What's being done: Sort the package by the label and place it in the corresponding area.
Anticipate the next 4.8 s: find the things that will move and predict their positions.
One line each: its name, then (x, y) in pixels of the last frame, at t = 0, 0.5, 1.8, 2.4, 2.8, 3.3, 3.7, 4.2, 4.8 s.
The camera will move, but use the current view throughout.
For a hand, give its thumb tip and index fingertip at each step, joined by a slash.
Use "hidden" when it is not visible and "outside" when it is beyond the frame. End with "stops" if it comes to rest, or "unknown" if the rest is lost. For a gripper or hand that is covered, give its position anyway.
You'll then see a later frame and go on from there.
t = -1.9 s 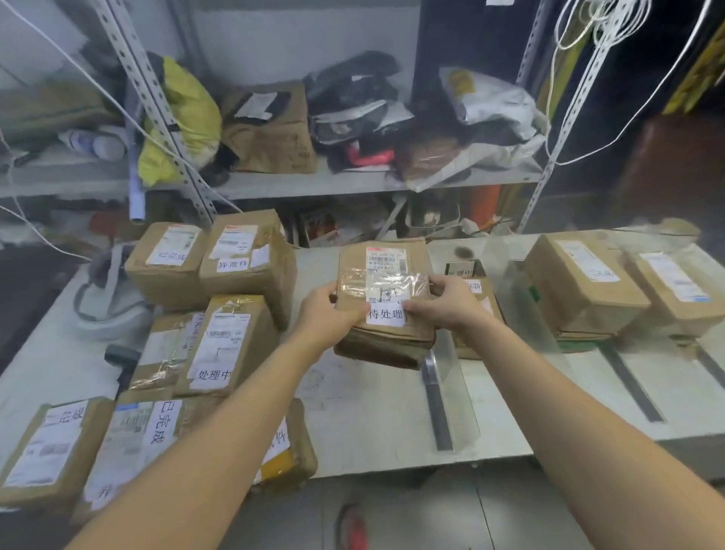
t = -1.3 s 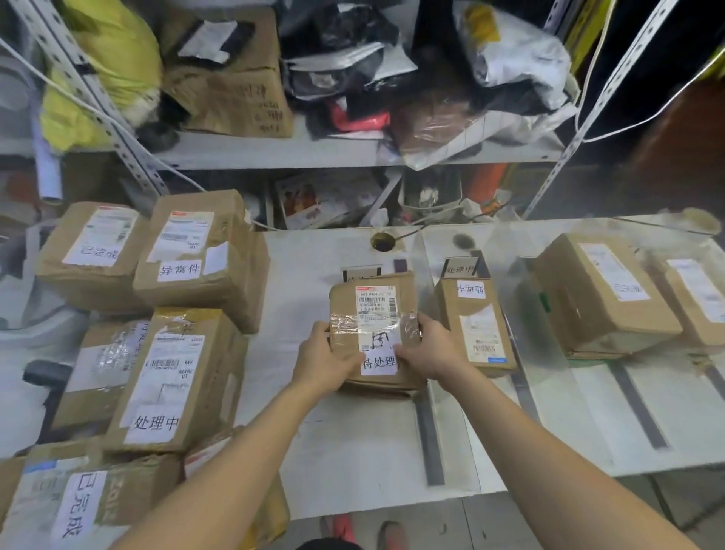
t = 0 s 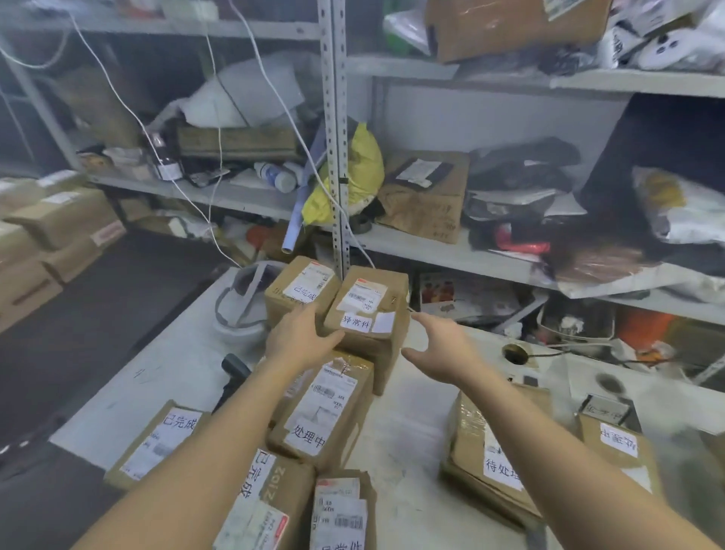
large cardboard box labeled 异常件: (368, 308) (367, 305) outside outside outside outside stops
left hand: (343, 329)/(320, 306) (350, 317)/(336, 302) outside outside outside outside outside outside/(628, 470) (321, 416)/(304, 373)
right hand: (402, 344)/(408, 314) (369, 326)/(381, 312) outside outside outside outside outside outside (451, 403)/(441, 357)

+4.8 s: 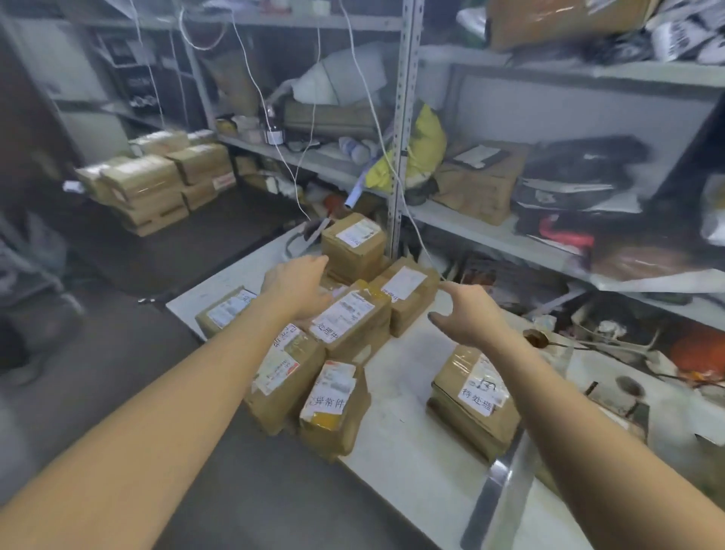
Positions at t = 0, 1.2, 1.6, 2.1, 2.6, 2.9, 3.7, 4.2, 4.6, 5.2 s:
yellow-taped cardboard box labeled 处理中: (349, 318) (354, 313) (393, 295) (577, 364) (631, 430) (625, 434) (617, 435) stops
cube-like cardboard box labeled 已完成: (353, 243) (353, 243) (353, 243) (353, 243) (353, 243) (353, 243) (353, 243) (353, 243) (356, 238) (360, 225)
left hand: (331, 289)/(328, 263) (342, 306)/(353, 292) (381, 282)/(391, 263) (570, 347)/(561, 318) (624, 427)/(629, 396) (622, 430)/(620, 401) (433, 262)/(429, 242) (341, 219)/(345, 205) (340, 230)/(342, 221) (344, 221)/(345, 208)
right hand: (430, 313)/(434, 282) (353, 309)/(367, 305) (392, 285)/(414, 280) (594, 363)/(605, 350) (651, 435)/(657, 424) (642, 437)/(653, 427) (495, 297)/(512, 288) (385, 245)/(404, 233) (353, 240)/(369, 242) (357, 230)/(377, 227)

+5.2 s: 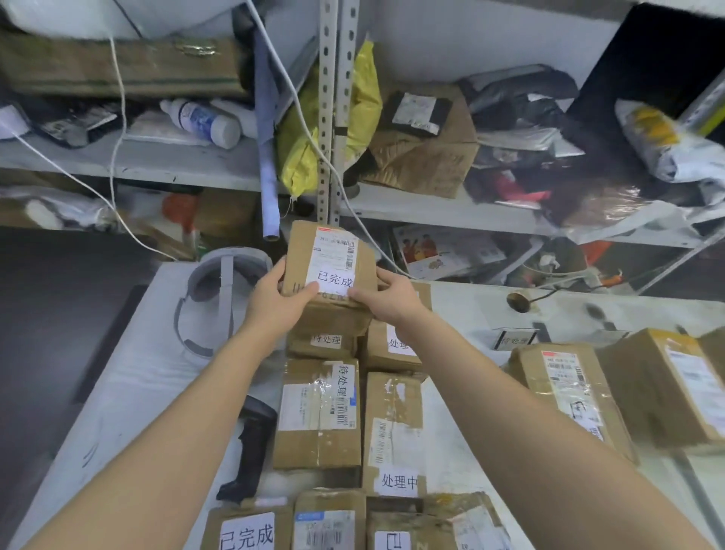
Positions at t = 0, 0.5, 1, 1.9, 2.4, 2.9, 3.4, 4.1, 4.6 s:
cube-like cardboard box labeled 已完成: (330, 272) (497, 270) outside outside outside stops
left hand: (315, 282)/(295, 255) (500, 288)/(467, 247) outside outside outside outside outside (488, 516)/(457, 484) (406, 396)/(377, 359)
right hand: (348, 290)/(361, 268) (541, 304)/(543, 274) outside outside outside outside outside (592, 469)/(562, 397) (473, 368)/(467, 337)

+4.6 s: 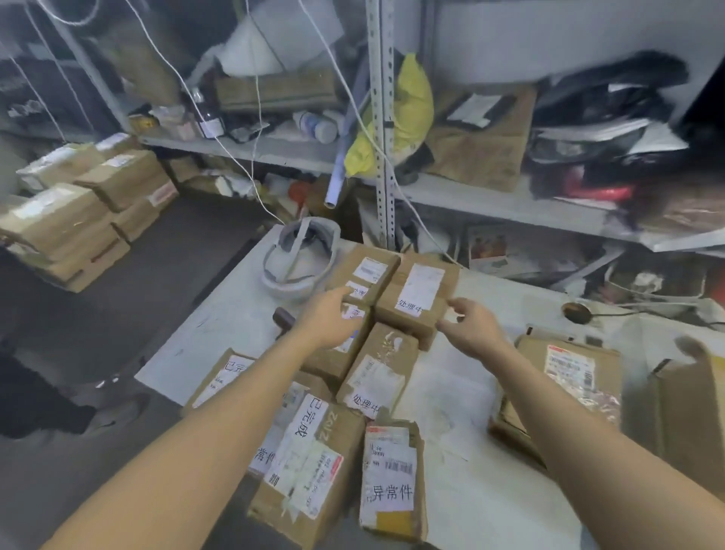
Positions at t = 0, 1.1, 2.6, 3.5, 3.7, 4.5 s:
plain cardboard box labeled 处理中: (418, 295) (436, 289) outside outside outside outside
left hand: (361, 316)/(353, 288) (411, 295)/(405, 281) outside outside outside (349, 357)/(344, 294)
right hand: (437, 321)/(450, 300) (431, 306)/(434, 292) outside outside outside (467, 376)/(480, 313)

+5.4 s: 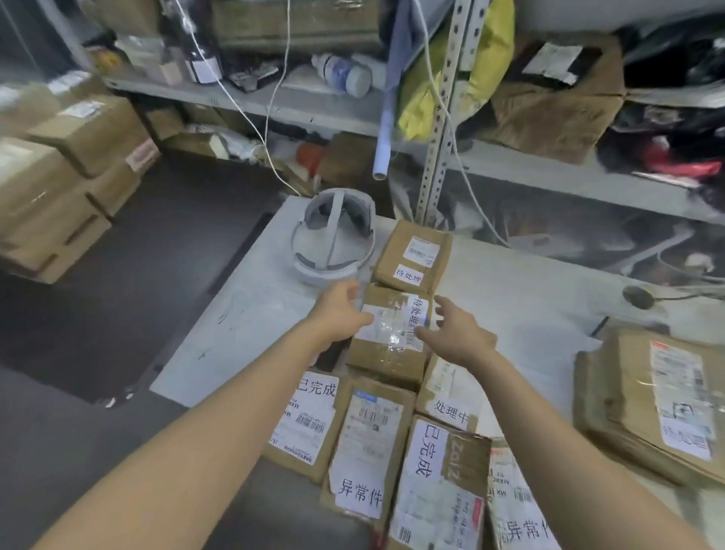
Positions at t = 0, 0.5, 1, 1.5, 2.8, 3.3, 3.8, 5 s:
flat taped cardboard box with sideways 待处理 label: (393, 331) (393, 329) (404, 313) (502, 296) (700, 381) (716, 390) (720, 385) (720, 385)
left hand: (373, 318)/(357, 283) (383, 334)/(378, 304) (385, 319)/(386, 271) (479, 306)/(470, 247) outside/(680, 333) outside/(684, 356) (650, 419)/(628, 343) (399, 274)/(396, 252)
right hand: (415, 326)/(435, 293) (397, 339)/(413, 328) (410, 322)/(427, 308) (513, 308)/(551, 294) outside outside outside (438, 295)/(455, 268)

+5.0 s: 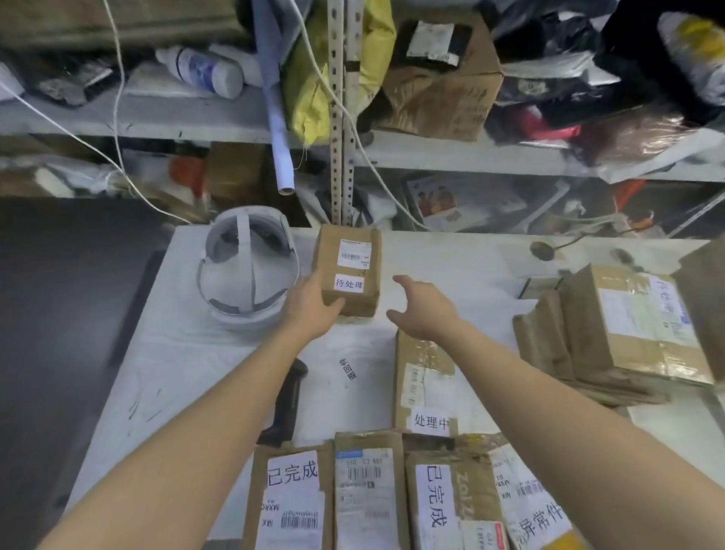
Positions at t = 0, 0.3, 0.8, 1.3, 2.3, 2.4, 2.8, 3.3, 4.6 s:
small cardboard box labeled 待处理: (348, 268) (349, 267) (362, 260) (448, 237) (694, 290) (678, 292) (678, 299) stops
left hand: (342, 298)/(331, 273) (343, 287)/(326, 271) (353, 284)/(334, 262) (444, 269)/(420, 245) outside/(701, 300) (720, 326)/(678, 300) outside/(667, 305) (682, 395)/(635, 333) (416, 399)/(404, 370)
right hand: (388, 310)/(396, 275) (360, 289)/(376, 276) (369, 283)/(380, 266) (471, 270)/(475, 254) outside outside outside outside (449, 394)/(453, 371)

